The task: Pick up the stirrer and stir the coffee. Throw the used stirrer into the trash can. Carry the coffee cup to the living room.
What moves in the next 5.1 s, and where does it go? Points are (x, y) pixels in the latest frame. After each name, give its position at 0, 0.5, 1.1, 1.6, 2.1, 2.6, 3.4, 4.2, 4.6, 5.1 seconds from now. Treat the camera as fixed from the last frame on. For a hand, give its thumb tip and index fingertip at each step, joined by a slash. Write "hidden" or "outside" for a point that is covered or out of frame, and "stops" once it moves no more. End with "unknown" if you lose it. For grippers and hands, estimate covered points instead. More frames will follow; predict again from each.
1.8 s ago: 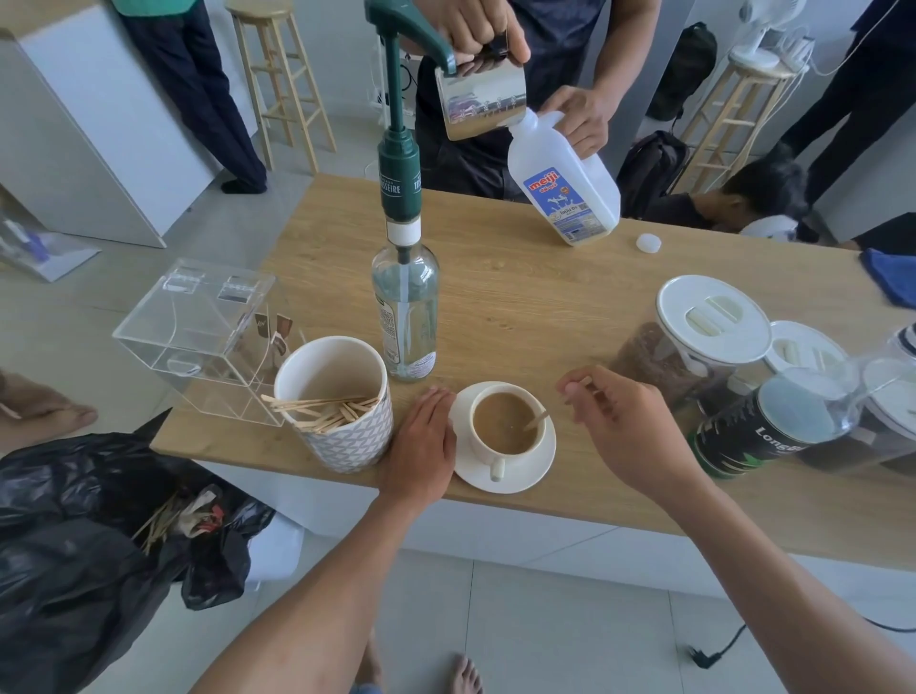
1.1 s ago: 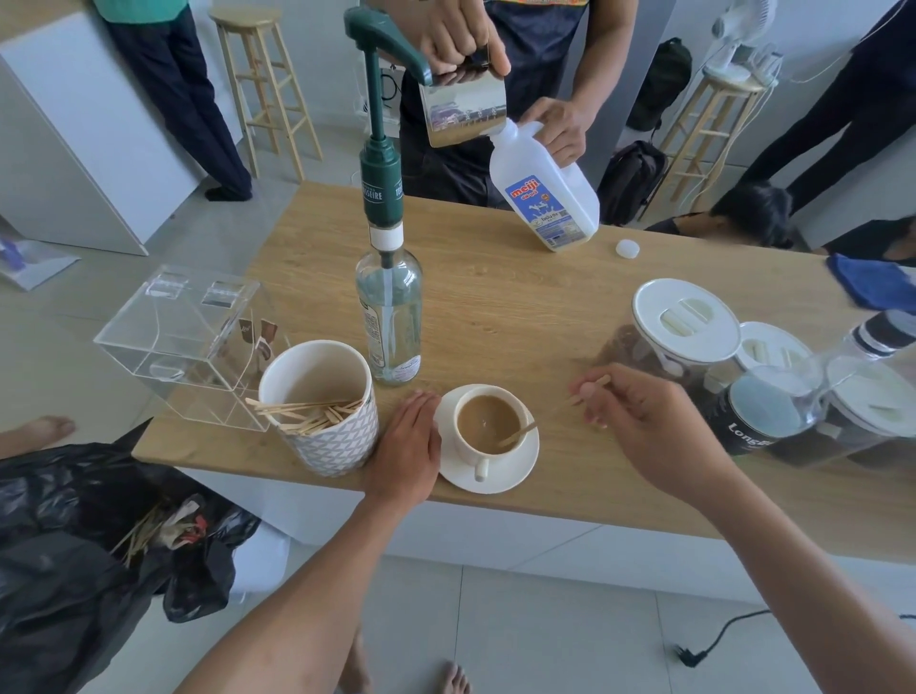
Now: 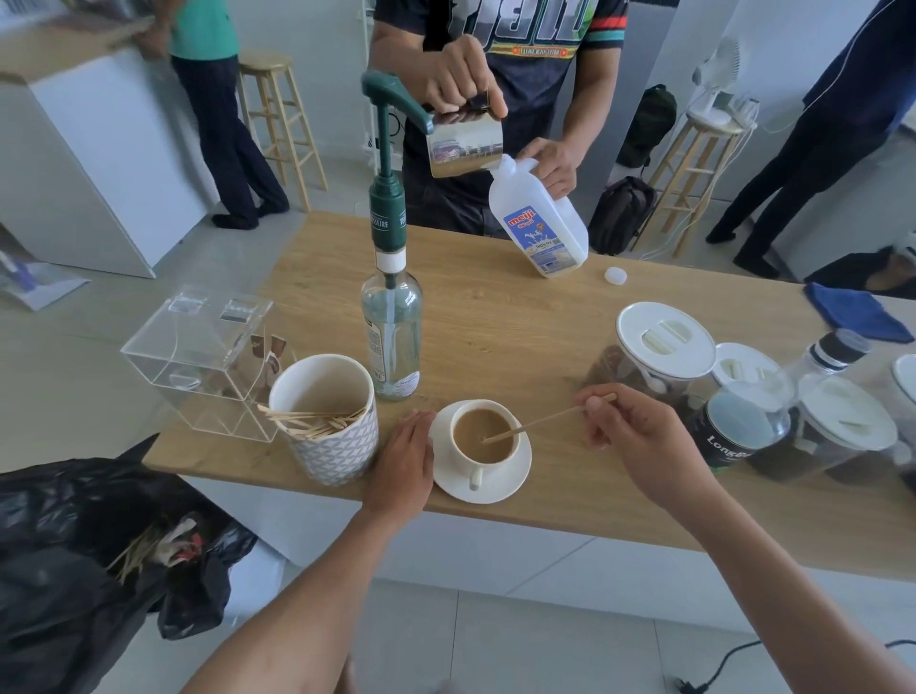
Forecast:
wooden stirrer: (548, 418) (527, 455) (511, 438) (318, 412) (176, 427) (165, 467) (129, 522) stops
left hand: (424, 438)/(429, 411) (410, 469)/(414, 439) (377, 486)/(393, 477) (78, 557)/(94, 584) outside outside outside outside (148, 525)/(149, 557) (413, 498)/(407, 515)
right hand: (591, 400)/(574, 406) (585, 496)/(565, 492) (490, 565)/(494, 544) (159, 613)/(143, 600) outside (8, 570)/outside (13, 503)/(26, 522) outside (247, 514)/(235, 569) (493, 488)/(495, 537)

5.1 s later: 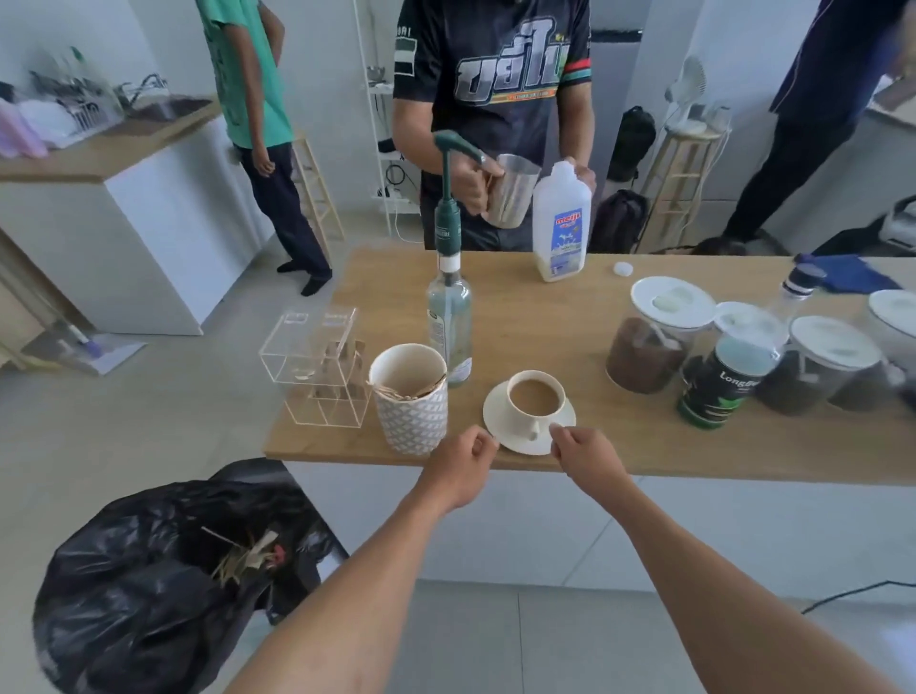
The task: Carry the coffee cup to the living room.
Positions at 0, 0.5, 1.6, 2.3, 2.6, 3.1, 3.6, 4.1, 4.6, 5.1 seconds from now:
white coffee cup with saucer: (532, 409) (532, 409) (535, 407) (560, 409) (570, 417) (591, 453) (616, 550) outside outside hidden
left hand: (495, 440)/(491, 456) (504, 390)/(483, 389) (512, 380)/(507, 395) (539, 383)/(531, 402) (551, 390)/(541, 411) (570, 424)/(560, 445) (598, 505)/(587, 519) (771, 673)/(729, 668) outside unknown
right hand: (557, 428)/(565, 461) (587, 388)/(588, 412) (561, 385)/(556, 402) (588, 386)/(586, 411) (601, 394)/(595, 419) (628, 437)/(617, 458) (668, 543)/(644, 557) outside outside unknown

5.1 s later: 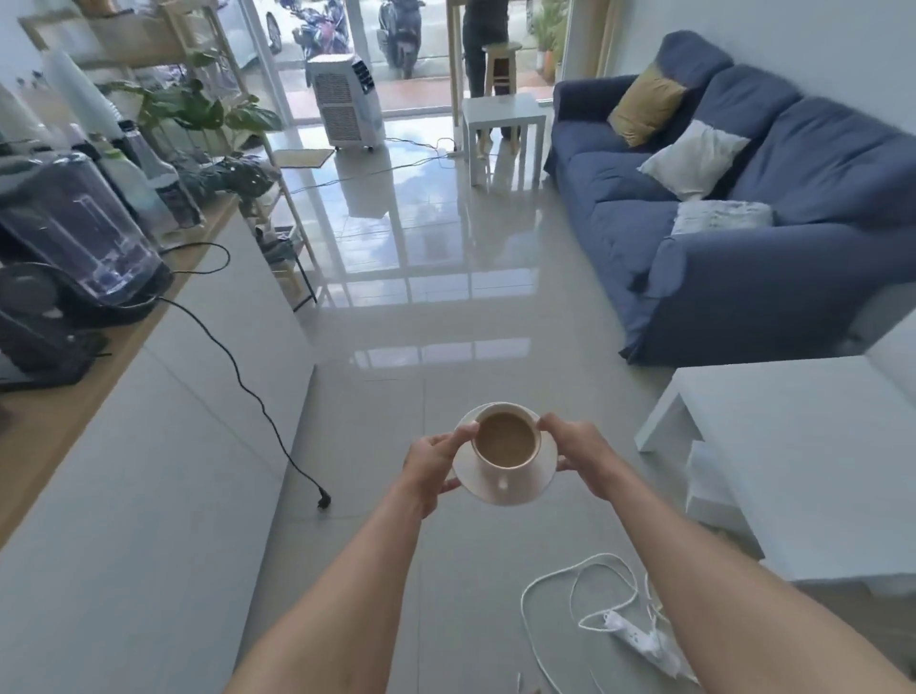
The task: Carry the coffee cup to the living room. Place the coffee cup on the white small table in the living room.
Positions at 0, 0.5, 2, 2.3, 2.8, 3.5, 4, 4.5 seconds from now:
white coffee cup with saucer: (505, 448) (635, 415) (814, 337) (868, 337) (910, 353) (885, 405) (864, 428) (873, 424)
left hand: (480, 426)/(474, 440) (615, 386)/(603, 401) (812, 307)/(789, 328) (868, 310)/(842, 330) (909, 331)/(889, 345) (885, 388)/(872, 398) (865, 412)/(850, 418) (871, 412)/(871, 411)
right hand: (538, 425)/(532, 440) (671, 394)/(658, 414) (858, 338)/(840, 352) (915, 338)/(896, 354) outside (913, 416)/(908, 429) (888, 442)/(885, 455) (892, 442)/(893, 450)

